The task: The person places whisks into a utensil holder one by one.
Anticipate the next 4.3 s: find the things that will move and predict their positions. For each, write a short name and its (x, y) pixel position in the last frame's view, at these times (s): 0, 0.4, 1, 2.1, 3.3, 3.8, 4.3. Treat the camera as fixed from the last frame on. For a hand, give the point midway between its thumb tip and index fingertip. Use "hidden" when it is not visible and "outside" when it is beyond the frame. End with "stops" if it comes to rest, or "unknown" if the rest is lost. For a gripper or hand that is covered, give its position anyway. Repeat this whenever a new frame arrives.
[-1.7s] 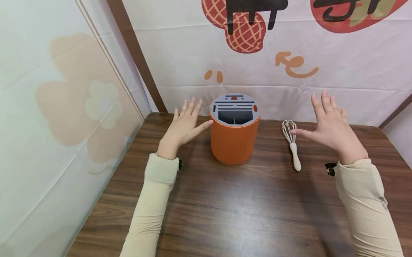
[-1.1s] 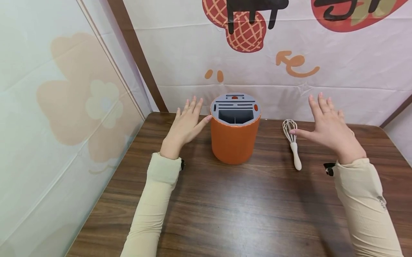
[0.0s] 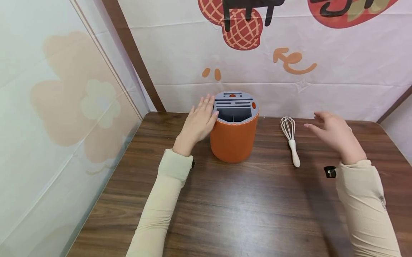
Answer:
right hand: (301, 119) (319, 125) (336, 136) (340, 156) stops

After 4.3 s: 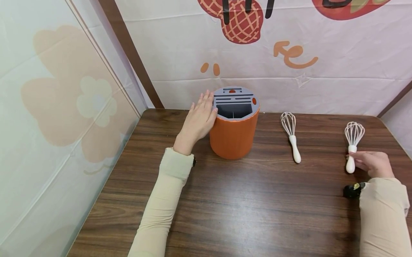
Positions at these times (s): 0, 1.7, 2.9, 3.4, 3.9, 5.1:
large white whisk: (352, 146) (343, 130) (335, 119) (330, 118) (328, 116) (320, 111)
right hand: (341, 153) (332, 137) (324, 128) (319, 127) (316, 125) (308, 120)

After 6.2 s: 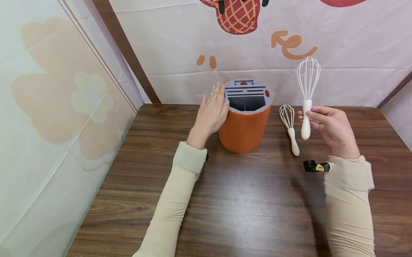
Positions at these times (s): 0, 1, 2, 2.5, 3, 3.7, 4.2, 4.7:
large white whisk: (307, 100) (293, 97) (290, 94) (286, 85) (273, 77) (266, 70) (258, 69) (259, 74)
right hand: (297, 111) (282, 109) (279, 105) (274, 98) (261, 90) (252, 81) (246, 81) (244, 83)

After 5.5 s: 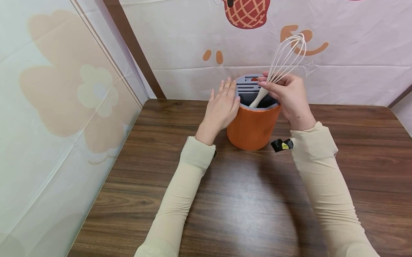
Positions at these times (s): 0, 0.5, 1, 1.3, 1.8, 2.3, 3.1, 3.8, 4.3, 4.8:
large white whisk: (268, 84) (264, 86) (260, 87) (259, 89) (255, 96) (255, 101) stops
right hand: (252, 78) (248, 81) (247, 78) (247, 76) (246, 77) (244, 77) (261, 75) (278, 75) (287, 80) (294, 90)

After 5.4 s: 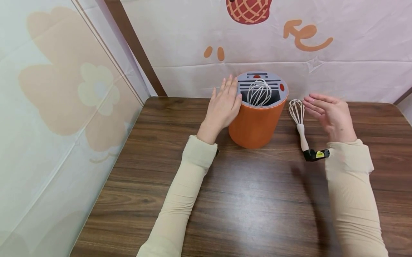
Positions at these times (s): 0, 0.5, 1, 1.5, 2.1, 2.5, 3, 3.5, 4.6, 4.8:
right hand: (302, 96) (300, 103) (302, 111) (303, 117) (300, 123) (297, 126) (294, 130) (292, 132) (296, 131) (299, 130)

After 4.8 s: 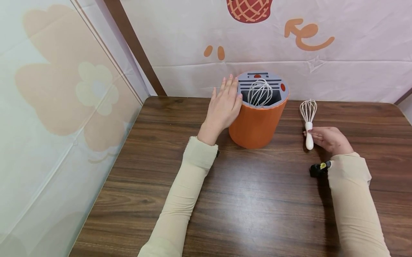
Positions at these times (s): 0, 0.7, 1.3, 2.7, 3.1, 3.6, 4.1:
small white whisk: (309, 124) (312, 124) (315, 124) (317, 122) (317, 119) (316, 115) (315, 112)
right hand: (299, 130) (302, 129) (303, 128) (304, 125) (304, 123) (301, 120) (301, 118)

